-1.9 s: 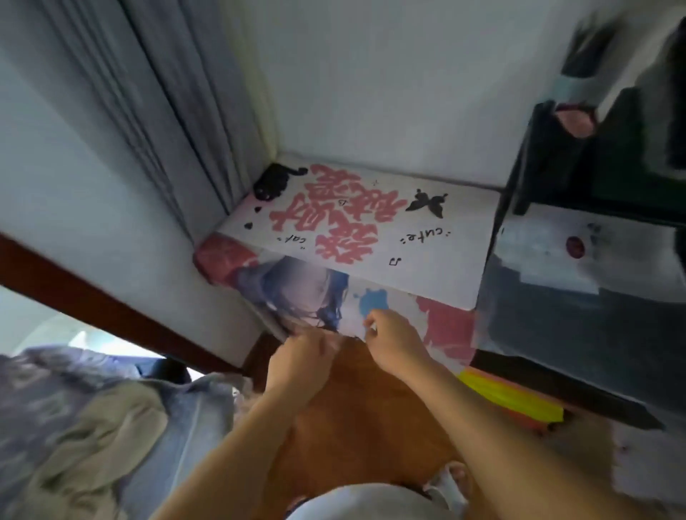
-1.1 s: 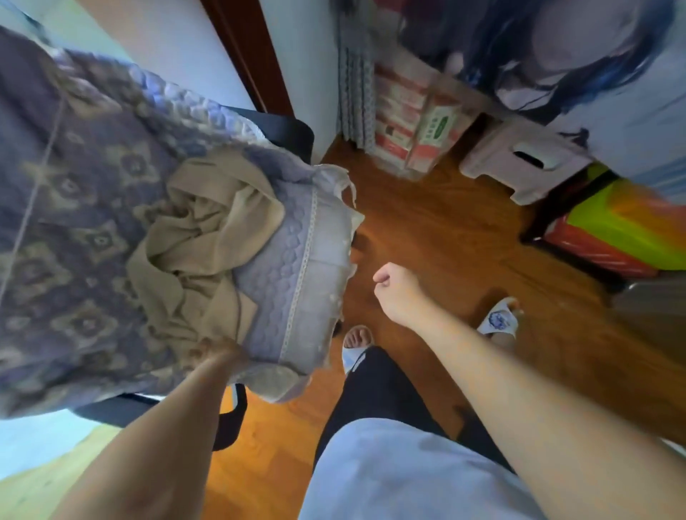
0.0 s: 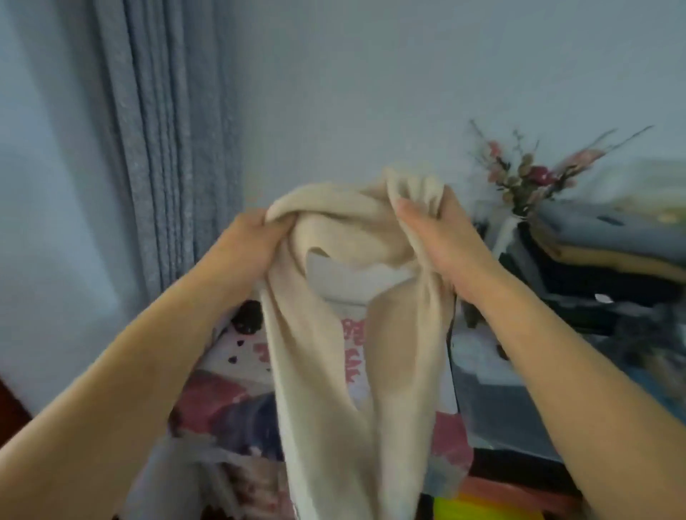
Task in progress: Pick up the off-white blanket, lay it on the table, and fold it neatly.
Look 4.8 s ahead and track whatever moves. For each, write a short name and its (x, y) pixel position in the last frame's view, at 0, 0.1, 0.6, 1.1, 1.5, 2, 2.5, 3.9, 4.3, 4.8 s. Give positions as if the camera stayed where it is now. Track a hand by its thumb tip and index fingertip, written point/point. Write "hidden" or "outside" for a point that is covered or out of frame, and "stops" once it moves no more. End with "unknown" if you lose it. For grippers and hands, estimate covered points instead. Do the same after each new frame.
off-white fringed blanket: (348, 225) (365, 176) (420, 120) (348, 322) (308, 279) (322, 255) (425, 302) (344, 288) (336, 213) (323, 320)
left hand: (299, 213)/(310, 229) (304, 147)/(310, 159) (327, 127)/(315, 104) (303, 291)/(304, 284) (313, 286)/(321, 271) (337, 285)/(342, 293) (372, 300)/(371, 303) (279, 291)/(280, 297) (251, 221)/(258, 214) (236, 377)/(247, 351)
right hand: (393, 202)/(407, 191) (395, 220)/(411, 156) (487, 169)/(490, 149) (404, 325)/(400, 319) (345, 319)/(341, 320) (381, 257)/(376, 252) (498, 267)/(489, 264) (435, 300)/(433, 303) (450, 254)/(448, 239) (416, 400)/(409, 374)

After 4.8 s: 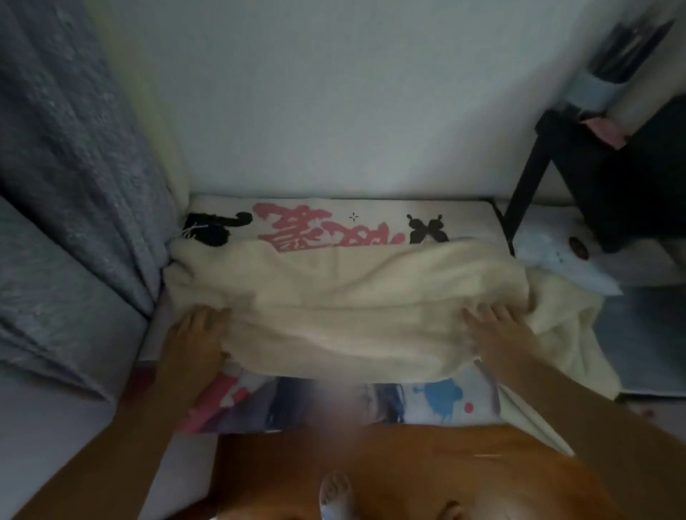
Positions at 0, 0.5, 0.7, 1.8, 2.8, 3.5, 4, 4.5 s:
off-white fringed blanket: (370, 309) (356, 310) (354, 317) (405, 323) (456, 313) (473, 322) (507, 331) (408, 329)
left hand: (214, 369)/(219, 324) (155, 385)/(168, 374) (162, 386)/(167, 391) (516, 389)/(513, 356) (478, 381)/(469, 369) (505, 393)/(488, 381) (569, 401)/(586, 394) (449, 359)/(388, 333)
right hand: (497, 365)/(479, 325) (499, 377)/(510, 365) (466, 338)/(459, 334) (614, 363)/(618, 363) outside (664, 346)/(662, 345) outside (490, 423)/(465, 385)

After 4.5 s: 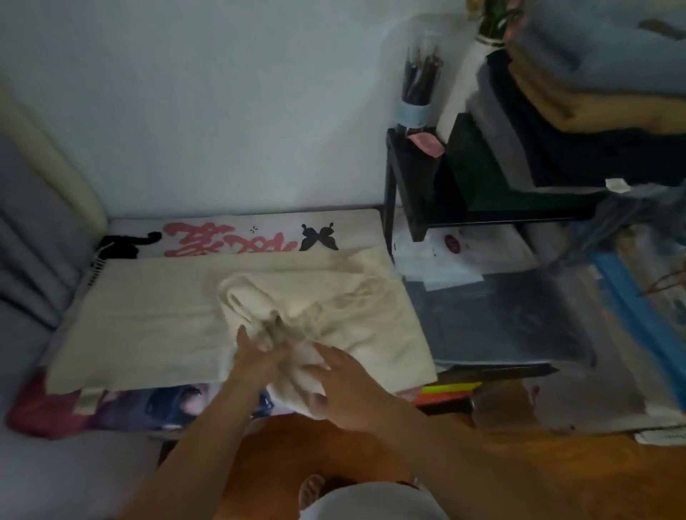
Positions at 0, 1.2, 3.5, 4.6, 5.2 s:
off-white fringed blanket: (252, 316) (252, 318) (237, 308) (254, 324) (254, 308)
left hand: (291, 340)/(248, 323) (175, 341)/(179, 341) (95, 322)/(104, 320) (113, 271)/(118, 273) (95, 369)/(87, 367)
right hand: (313, 390)/(302, 361) (348, 331)/(348, 313) (379, 314)/(366, 303) (317, 256)/(323, 253) (274, 328)/(269, 308)

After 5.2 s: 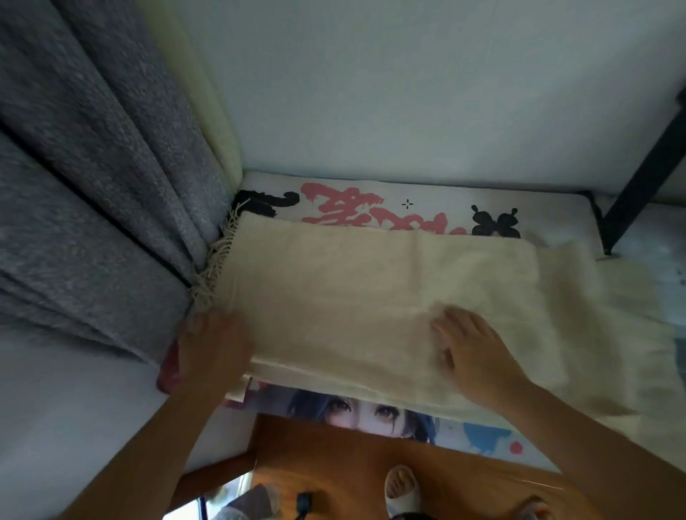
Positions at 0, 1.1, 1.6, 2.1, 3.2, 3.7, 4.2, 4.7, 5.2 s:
off-white fringed blanket: (418, 316) (442, 335) (450, 331) (462, 332) (513, 343) (507, 342) (502, 350) (487, 337) (484, 345)
left hand: (239, 352)/(229, 344) (487, 435)/(490, 375) (477, 420)/(483, 376) (491, 406)/(498, 362) (281, 372)/(263, 371) (276, 344)/(271, 342) (268, 344)/(260, 349) (329, 356)/(301, 319) (266, 387)/(270, 364)
right hand: (444, 348)/(434, 318) outside (672, 301)/(656, 270) outside (501, 434)/(489, 400) (493, 424)/(485, 392) (496, 451)/(488, 406) (458, 386)/(455, 338) (430, 427)/(431, 373)

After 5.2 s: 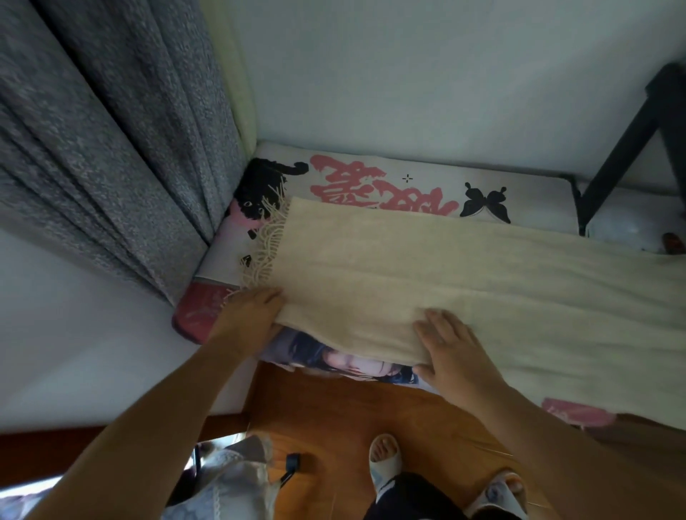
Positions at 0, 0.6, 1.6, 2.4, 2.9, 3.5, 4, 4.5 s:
off-white fringed blanket: (466, 295) (465, 300) (437, 298) (486, 311) (492, 303) (412, 295) (388, 296) (383, 287)
left hand: (272, 325)/(277, 307) (252, 296)/(261, 293) (392, 385)/(418, 339) (510, 403)/(536, 374) (476, 302)/(472, 299) (400, 268)/(406, 245) (297, 289)/(293, 293) (304, 212)/(304, 213)
right hand: (415, 362)/(418, 319) (461, 365)/(438, 343) (660, 416)/(677, 417) outside (550, 311)/(538, 281) (497, 327)/(490, 293) (468, 317)/(466, 285) (477, 300)/(474, 270)

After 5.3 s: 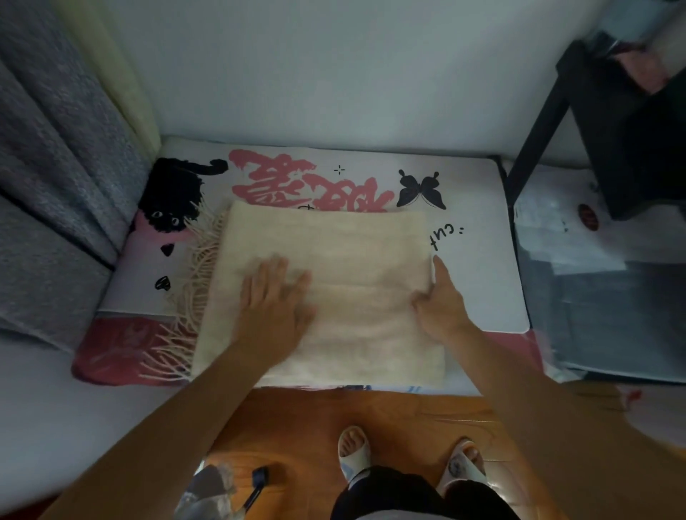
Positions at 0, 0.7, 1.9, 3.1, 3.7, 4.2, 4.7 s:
off-white fringed blanket: (322, 295) (364, 293) (372, 289) (372, 285) (378, 283) (393, 309) (390, 306)
left hand: (308, 305)/(300, 272) (352, 387)/(355, 338) (282, 244)/(278, 227) (340, 277)/(326, 244) (342, 278)/(328, 246) (355, 307)/(347, 269) (420, 305)/(411, 271)
right hand: (420, 290)/(437, 253) (426, 381)/(414, 331) (470, 271)/(468, 271) (468, 304)/(476, 295) (476, 297)/(473, 309) (456, 293)/(468, 266) (483, 310)/(509, 299)

